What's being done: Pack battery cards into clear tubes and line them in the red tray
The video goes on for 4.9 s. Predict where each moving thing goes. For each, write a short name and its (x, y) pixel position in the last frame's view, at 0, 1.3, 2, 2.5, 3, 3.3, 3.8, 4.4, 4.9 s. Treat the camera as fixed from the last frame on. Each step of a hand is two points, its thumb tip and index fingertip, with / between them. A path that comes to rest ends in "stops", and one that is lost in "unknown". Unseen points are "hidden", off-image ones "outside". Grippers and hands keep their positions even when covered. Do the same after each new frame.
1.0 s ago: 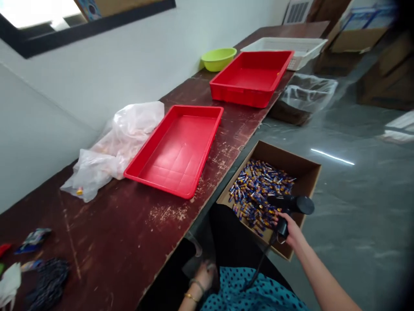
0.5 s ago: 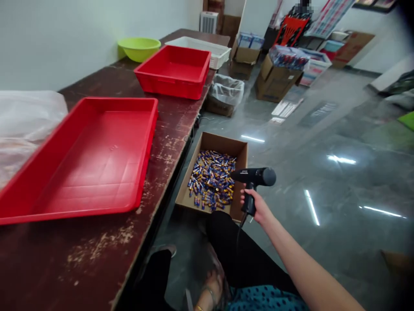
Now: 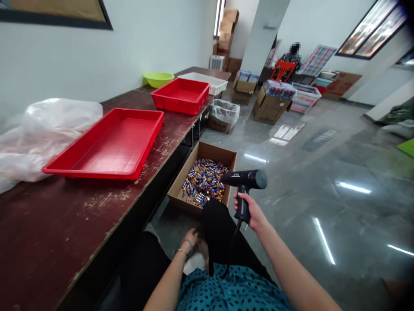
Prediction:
black heat gun: (244, 181) (217, 175) (215, 164) (212, 164) (208, 165) (206, 165) (204, 164) (204, 160) (209, 161)
open cardboard box: (204, 180) (204, 180) (200, 175) (197, 180) (196, 179) (196, 179) (195, 180) (192, 181) (190, 182)
pile of blue and yellow batteries: (204, 181) (196, 186) stops
right hand: (237, 191)/(236, 190) (214, 181)/(214, 184) (210, 170)/(211, 172) stops

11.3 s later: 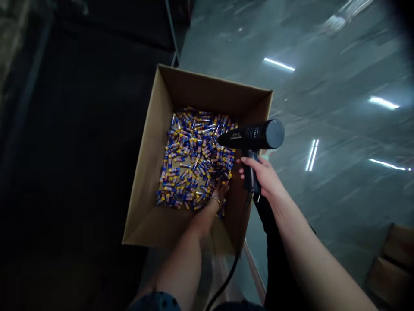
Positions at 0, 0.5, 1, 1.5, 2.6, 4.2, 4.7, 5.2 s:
black heat gun: (252, 140) (251, 155) (270, 143) (268, 140) (211, 166) (343, 46) hidden hidden
pile of blue and yellow batteries: (195, 165) (200, 163) (204, 161) (200, 160) (199, 174) stops
right hand: (243, 159)/(242, 160) (245, 173)/(249, 175) (255, 158)/(257, 163) (255, 161)/(256, 162) (207, 186)/(208, 184) (295, 110)/(288, 114) unknown

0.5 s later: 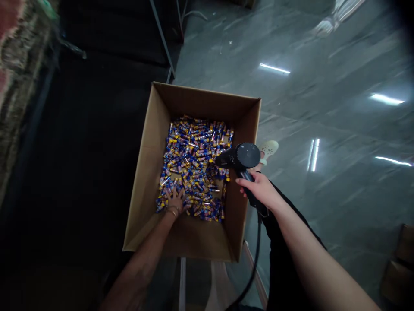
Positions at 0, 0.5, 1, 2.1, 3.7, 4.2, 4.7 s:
black heat gun: (241, 160) (257, 148) (254, 146) (204, 172) (284, 75) hidden hidden
pile of blue and yellow batteries: (195, 168) (199, 167) (194, 166) (193, 180) stops
left hand: (189, 207)/(191, 198) (189, 140)/(179, 133) (188, 194)/(196, 188) (158, 243)/(141, 238) (180, 303)/(180, 278) unknown
right hand: (236, 178)/(240, 179) (243, 163)/(246, 167) (243, 166)/(245, 166) (201, 191)/(203, 190) (254, 126)/(254, 128) unknown

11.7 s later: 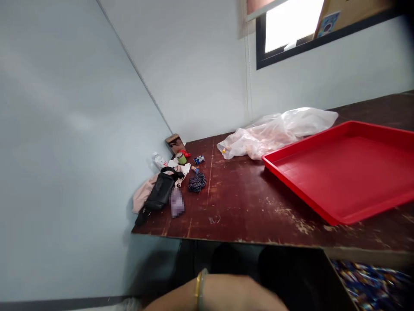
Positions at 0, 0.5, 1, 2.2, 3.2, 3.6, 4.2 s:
translucent white plastic bag with contents: (275, 134) (275, 134) (275, 134) (275, 134) (255, 149) (246, 145) (240, 156)
left hand: outside/(271, 286) (244, 236)/(252, 232) (241, 241)/(251, 224) (221, 197)/(220, 187) (252, 165)/(250, 163) (229, 129)/(229, 130) (242, 130)/(241, 131)

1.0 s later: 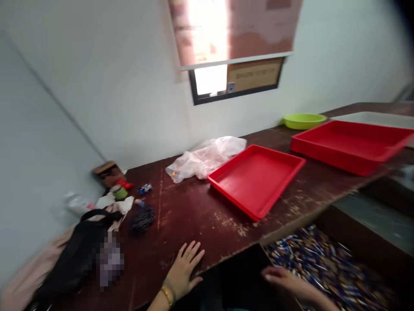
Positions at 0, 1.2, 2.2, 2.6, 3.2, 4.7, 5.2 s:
translucent white plastic bag with contents: (207, 158) (207, 158) (201, 171) (192, 169) (189, 179) (193, 178) (193, 178)
left hand: (199, 276)/(205, 250) (173, 231)/(171, 219) (200, 186)/(198, 185) (174, 157)/(175, 157) (185, 156)/(185, 157) (265, 236)/(263, 229) (268, 243)/(268, 236)
right hand: (263, 268)/(260, 269) (236, 204)/(236, 192) (221, 150)/(222, 150) (202, 162)/(201, 157) (183, 171)/(183, 166) unknown

